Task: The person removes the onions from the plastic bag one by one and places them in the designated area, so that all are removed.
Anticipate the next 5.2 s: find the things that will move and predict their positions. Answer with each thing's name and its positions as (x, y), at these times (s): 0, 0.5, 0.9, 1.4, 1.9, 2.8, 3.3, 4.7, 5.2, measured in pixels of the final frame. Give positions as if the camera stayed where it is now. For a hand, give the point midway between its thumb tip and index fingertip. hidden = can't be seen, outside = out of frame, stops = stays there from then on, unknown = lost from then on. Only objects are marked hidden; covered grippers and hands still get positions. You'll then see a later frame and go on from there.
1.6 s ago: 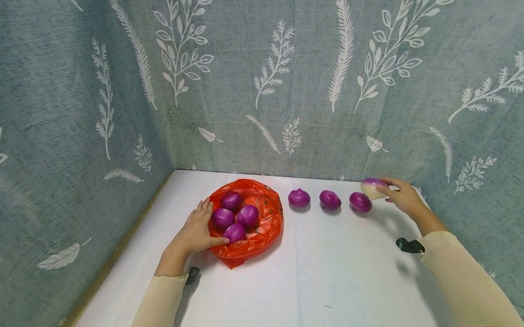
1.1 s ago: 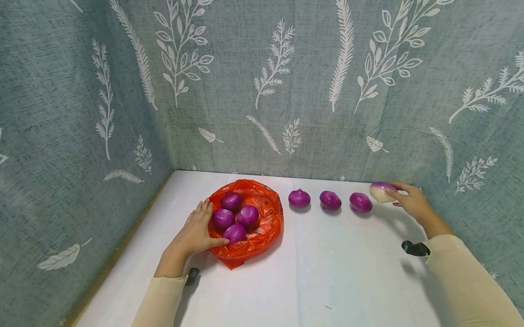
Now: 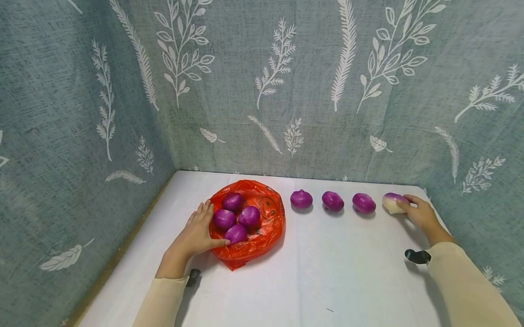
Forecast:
right hand: (394, 196) (395, 200) (395, 202) (396, 201) (394, 193) (348, 186) (299, 187) (248, 212) (243, 215)

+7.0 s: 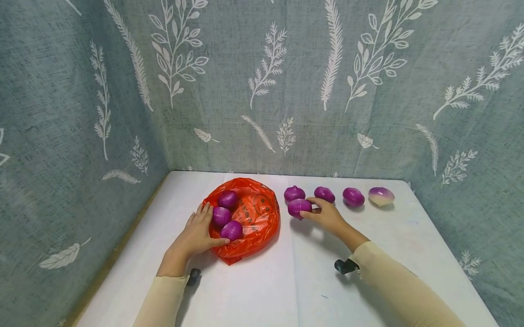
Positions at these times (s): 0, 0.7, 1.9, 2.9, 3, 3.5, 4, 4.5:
purple onion: (300, 208) (329, 211) (389, 220) (396, 223) (395, 223) (385, 224) (388, 224) (398, 225)
right hand: (296, 206) (327, 209) (387, 218) (395, 222) (394, 222) (390, 219) (385, 225) (396, 225)

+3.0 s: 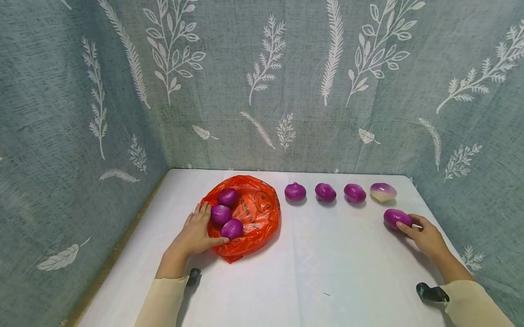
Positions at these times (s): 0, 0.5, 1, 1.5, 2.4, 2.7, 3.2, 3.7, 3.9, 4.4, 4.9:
purple onion: (398, 220) (387, 220) (391, 221) (401, 222) stops
right hand: (396, 218) (392, 215) (387, 221) (398, 221) (402, 208) (390, 197) (349, 186) (315, 187) (302, 189) (278, 193) (255, 201)

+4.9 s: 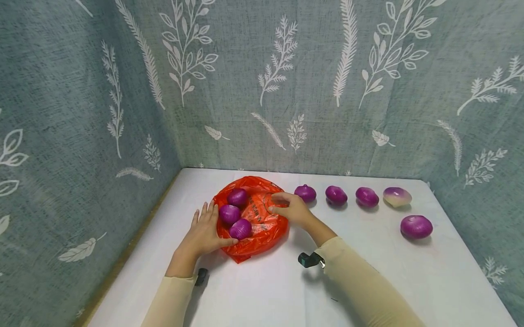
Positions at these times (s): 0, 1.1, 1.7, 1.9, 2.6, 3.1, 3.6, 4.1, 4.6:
purple onion: (241, 229) (239, 230) (240, 229) (241, 228) (260, 214) (286, 211) (311, 210) (334, 214) (356, 220)
right hand: (264, 202) (238, 219) (234, 225) (234, 224) (255, 207) (281, 205) (308, 204) (331, 208) (353, 213)

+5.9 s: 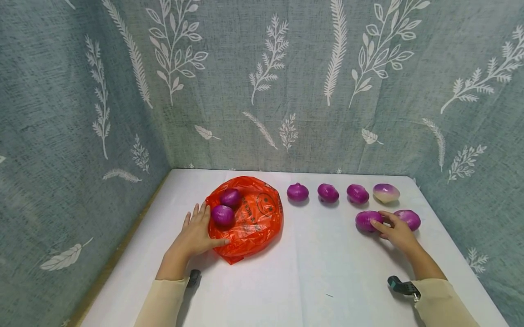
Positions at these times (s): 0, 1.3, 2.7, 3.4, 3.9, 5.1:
right hand: (367, 215) (368, 219) (293, 194) (248, 202) (232, 205) (219, 209)

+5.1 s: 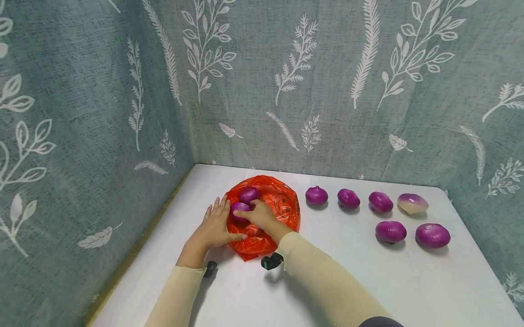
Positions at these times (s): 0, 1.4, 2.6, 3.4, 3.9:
purple onion: (240, 212) (245, 213) (262, 208) (275, 205) (291, 208)
right hand: (237, 206) (241, 208) (256, 202) (270, 200) (286, 203)

